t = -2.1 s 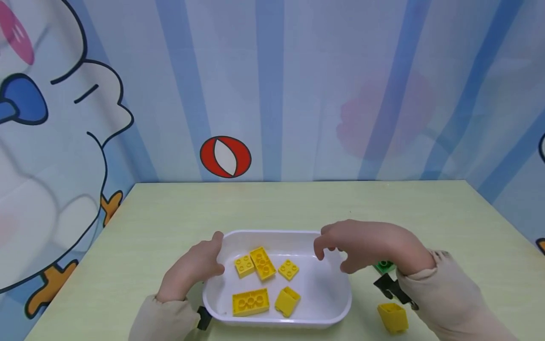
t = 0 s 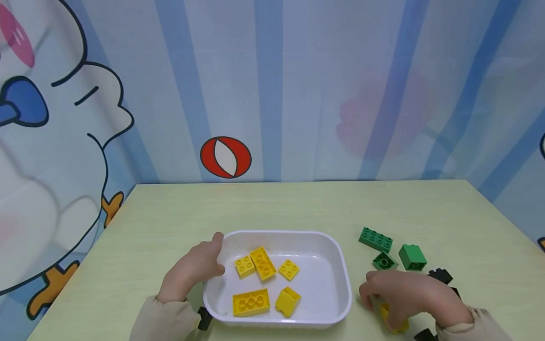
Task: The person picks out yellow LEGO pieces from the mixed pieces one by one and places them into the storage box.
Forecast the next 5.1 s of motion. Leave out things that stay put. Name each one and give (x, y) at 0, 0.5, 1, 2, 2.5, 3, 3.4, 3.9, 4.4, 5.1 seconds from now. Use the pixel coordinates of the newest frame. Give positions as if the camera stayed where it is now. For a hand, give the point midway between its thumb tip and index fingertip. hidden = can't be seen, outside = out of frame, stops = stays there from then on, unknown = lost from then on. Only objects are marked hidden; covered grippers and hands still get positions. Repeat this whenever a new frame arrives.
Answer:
yellow LEGO brick: (394, 318) (390, 313) (389, 314) (384, 286) (366, 278) (346, 271) (333, 274) (317, 272) (315, 273) (313, 273)
right hand: (371, 304) (371, 305) (369, 307) (368, 282) (352, 274) (334, 270) (323, 270) (310, 272) (304, 271) (301, 271)

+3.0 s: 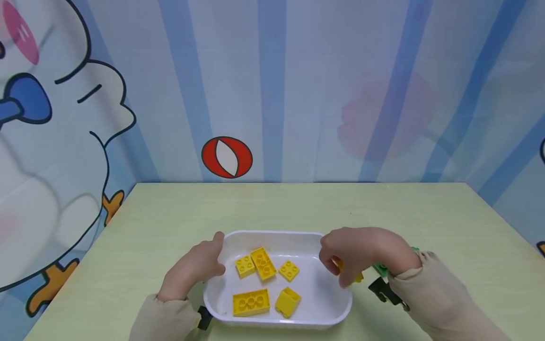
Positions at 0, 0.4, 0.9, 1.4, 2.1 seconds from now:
yellow LEGO brick: (348, 270) (335, 273) (319, 271) (316, 273) (314, 274)
right hand: (334, 271) (324, 271) (310, 273) (305, 272) (302, 272)

